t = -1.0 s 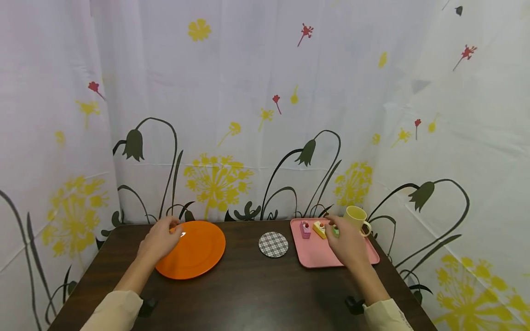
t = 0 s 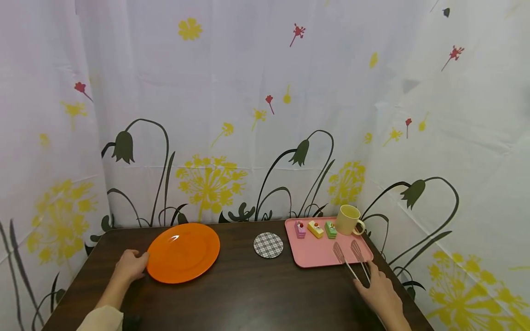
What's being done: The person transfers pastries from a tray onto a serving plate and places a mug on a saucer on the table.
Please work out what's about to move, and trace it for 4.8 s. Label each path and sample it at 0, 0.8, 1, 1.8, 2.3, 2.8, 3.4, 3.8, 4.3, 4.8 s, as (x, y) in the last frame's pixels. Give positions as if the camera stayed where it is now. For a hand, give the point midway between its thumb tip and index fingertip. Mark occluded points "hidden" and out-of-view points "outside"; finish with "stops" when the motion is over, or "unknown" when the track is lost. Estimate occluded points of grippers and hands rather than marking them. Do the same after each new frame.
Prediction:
metal tongs: (360, 274) (357, 272) (358, 272) (354, 270) (354, 270) (346, 269) (324, 260) (311, 256) (301, 249) (295, 247)
right hand: (350, 270) (351, 277) (350, 278) (351, 282) (351, 280) (341, 275) (323, 268) (313, 266) (308, 260) (306, 251)

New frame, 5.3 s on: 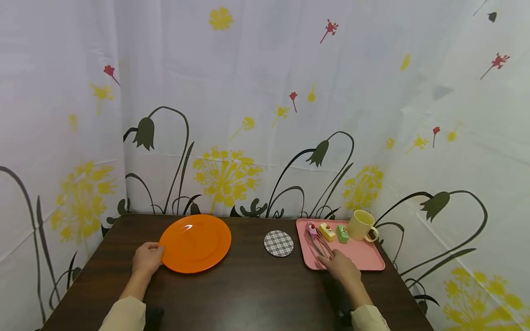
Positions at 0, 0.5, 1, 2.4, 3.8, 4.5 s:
metal tongs: (324, 250) (323, 250) (323, 250) (305, 241) (235, 245) (208, 247)
pink cake slice: (311, 230) (311, 230) (311, 230) (289, 215) (216, 219) (188, 228)
right hand: (315, 254) (314, 254) (315, 256) (296, 246) (226, 252) (201, 254)

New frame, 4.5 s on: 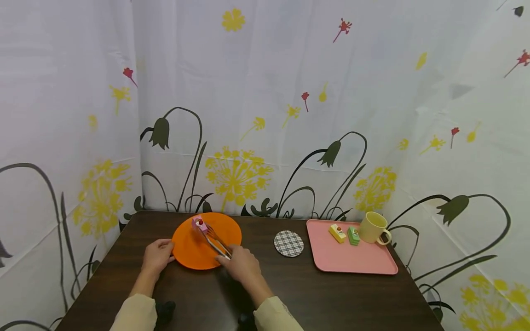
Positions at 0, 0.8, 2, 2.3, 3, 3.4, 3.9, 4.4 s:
metal tongs: (219, 245) (210, 246) (221, 243) (237, 241) (266, 246) (279, 250) (301, 258) (318, 258)
pink cake slice: (200, 225) (192, 230) stops
right hand: (212, 251) (207, 253) (218, 252) (230, 251) (257, 253) (270, 257) (291, 264) (306, 267)

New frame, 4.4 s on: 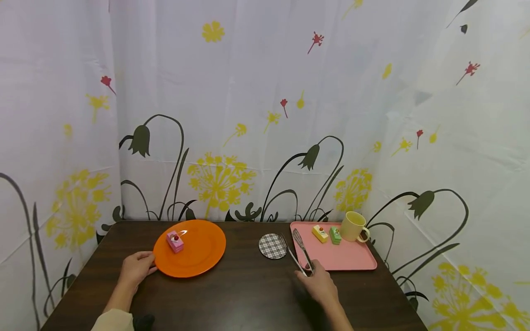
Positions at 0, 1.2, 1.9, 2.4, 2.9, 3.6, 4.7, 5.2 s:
metal tongs: (302, 257) (333, 253) (332, 253) (332, 254) (330, 253) (323, 250) (299, 242) (277, 239)
yellow cake slice: (320, 234) (320, 234) (320, 234) (318, 231) (317, 230) (311, 228) (283, 216) (261, 214)
right hand: (291, 267) (323, 262) (322, 264) (321, 259) (322, 259) (317, 257) (287, 249) (269, 245)

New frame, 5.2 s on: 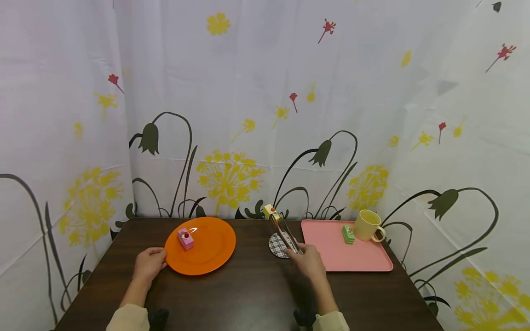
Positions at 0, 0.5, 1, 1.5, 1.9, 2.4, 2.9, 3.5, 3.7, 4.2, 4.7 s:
metal tongs: (287, 238) (264, 241) (239, 245) (225, 248) (221, 248) (220, 249) (222, 250) (226, 252) (233, 253) (248, 262) (263, 264)
yellow cake slice: (271, 212) (244, 218) (218, 225) (205, 231) (201, 234) stops
right hand: (278, 244) (256, 247) (230, 253) (219, 257) (217, 259) (217, 260) (217, 260) (221, 261) (225, 262) (239, 270) (251, 275)

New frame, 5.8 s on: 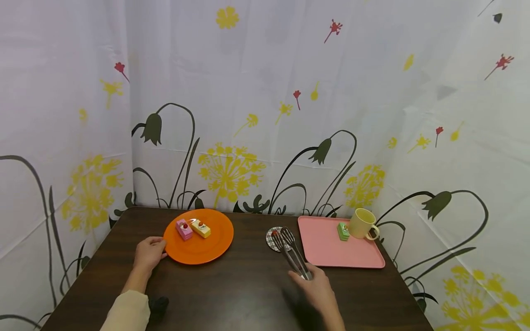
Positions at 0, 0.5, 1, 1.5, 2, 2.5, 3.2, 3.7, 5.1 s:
metal tongs: (296, 261) (318, 259) (334, 256) (345, 255) (351, 251) stops
right hand: (282, 267) (301, 267) (320, 267) (331, 267) (337, 263) (336, 264) (340, 260) stops

